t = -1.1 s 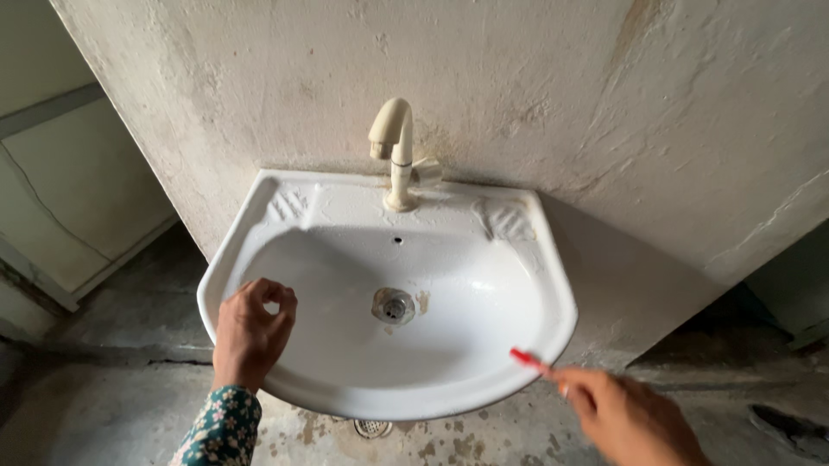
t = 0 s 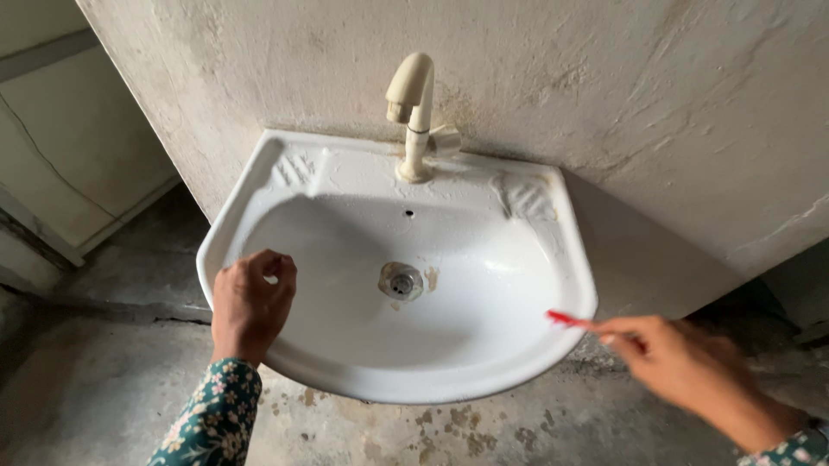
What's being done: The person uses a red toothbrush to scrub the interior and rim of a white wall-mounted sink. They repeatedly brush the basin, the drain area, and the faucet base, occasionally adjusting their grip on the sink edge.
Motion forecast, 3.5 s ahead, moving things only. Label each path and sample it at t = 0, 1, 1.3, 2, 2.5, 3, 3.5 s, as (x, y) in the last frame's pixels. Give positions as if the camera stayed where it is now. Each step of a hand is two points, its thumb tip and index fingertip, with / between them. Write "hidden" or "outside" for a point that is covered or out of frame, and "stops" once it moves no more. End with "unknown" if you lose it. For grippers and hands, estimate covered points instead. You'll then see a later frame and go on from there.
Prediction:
red toothbrush: (579, 324) (550, 234) (562, 222) (465, 202) (482, 209) (487, 229) (505, 229)
left hand: (288, 258)/(287, 260) (244, 150)/(242, 155) (255, 142)/(252, 149) (256, 153)/(253, 138) stops
right hand: (612, 346)/(605, 341) (565, 249)/(569, 243) (565, 232)/(565, 230) (472, 218)/(476, 218) (487, 223)/(490, 224) (485, 248)/(485, 239) (503, 246)/(504, 241)

